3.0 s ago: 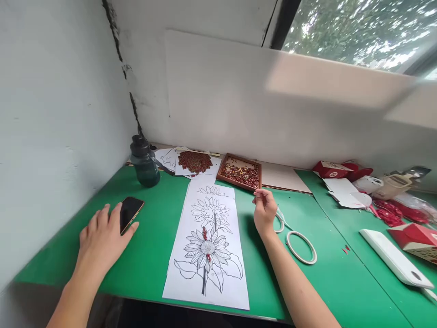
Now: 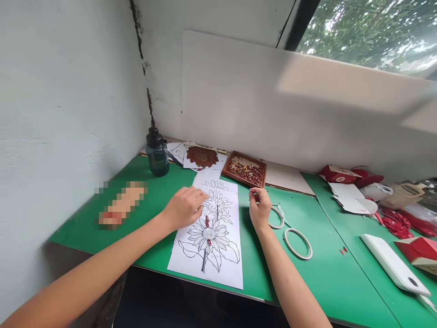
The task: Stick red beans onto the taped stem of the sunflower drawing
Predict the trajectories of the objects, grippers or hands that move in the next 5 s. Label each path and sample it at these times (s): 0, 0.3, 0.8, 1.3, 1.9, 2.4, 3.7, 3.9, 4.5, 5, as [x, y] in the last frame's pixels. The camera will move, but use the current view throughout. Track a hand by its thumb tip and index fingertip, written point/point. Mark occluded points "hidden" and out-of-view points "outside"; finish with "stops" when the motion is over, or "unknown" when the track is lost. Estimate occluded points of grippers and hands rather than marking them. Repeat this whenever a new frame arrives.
left hand: [201, 203]/[208, 199] [209, 193]/[214, 192] [211, 206]/[217, 202] [210, 205]/[216, 202] [208, 204]/[214, 202] [208, 204]/[214, 202] [208, 204]/[214, 202] [208, 204]/[214, 202] [164, 192]/[164, 182] [136, 203]/[128, 190]
right hand: [251, 192]/[250, 191] [237, 204]/[234, 205] [222, 230]/[216, 229] [213, 246]/[206, 249] [213, 246]/[205, 246] [221, 248]/[210, 249] [225, 249]/[210, 250] [224, 249]/[210, 250] [228, 249]/[214, 249] [230, 251]/[216, 250]

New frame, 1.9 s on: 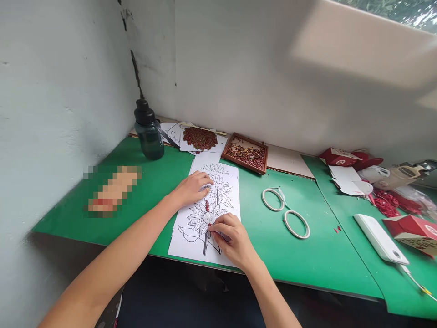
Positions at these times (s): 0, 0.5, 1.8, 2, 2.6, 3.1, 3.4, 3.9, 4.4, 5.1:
left hand: [209, 188]/[215, 186] [209, 188]/[215, 186] [208, 189]/[214, 186] [208, 189]/[214, 186] [160, 177]/[159, 165] [129, 189]/[119, 174] [129, 188]/[118, 174] [156, 189]/[154, 173] [216, 172]/[224, 162] [222, 181]/[233, 178]
right hand: [215, 231]/[207, 231] [224, 232]/[212, 234] [227, 233]/[212, 234] [226, 233]/[212, 234] [230, 233]/[216, 234] [232, 234]/[219, 235] [233, 233]/[220, 234] [261, 213]/[258, 207] [257, 158]/[255, 158] [249, 158]/[246, 159]

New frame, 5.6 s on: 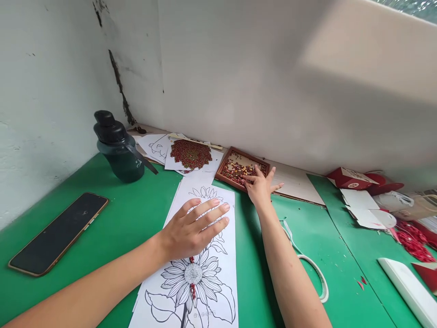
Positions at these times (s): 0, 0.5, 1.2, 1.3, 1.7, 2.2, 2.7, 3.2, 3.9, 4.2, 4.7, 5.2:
right hand: [244, 179]/[241, 178] [251, 178]/[248, 179] [256, 174]/[254, 175] [256, 173]/[253, 174] [258, 168]/[256, 171] [261, 169]/[260, 168] [266, 171]/[265, 171] [267, 172]/[265, 171] [258, 172]/[256, 177] [260, 176]/[254, 174] [261, 180]/[257, 176] [259, 189]/[257, 188]

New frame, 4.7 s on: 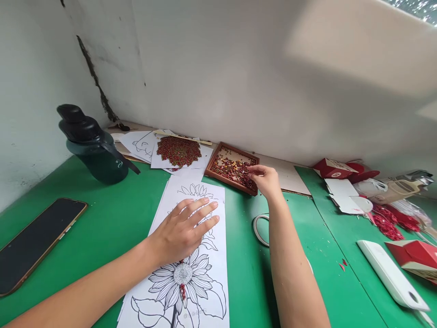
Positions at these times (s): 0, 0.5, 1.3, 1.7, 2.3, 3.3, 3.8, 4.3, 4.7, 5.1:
small red bean: hidden hidden [261, 172] hidden hidden [183, 255] [182, 266] [179, 268] stops
right hand: [250, 174]/[247, 170] [249, 183]/[247, 182] [262, 168]/[266, 190] [205, 221]/[198, 219] [206, 226]/[206, 233] [191, 255]/[179, 258] [194, 267]/[178, 273] [188, 271]/[178, 274] [184, 271]/[177, 275] [186, 273]/[179, 280]

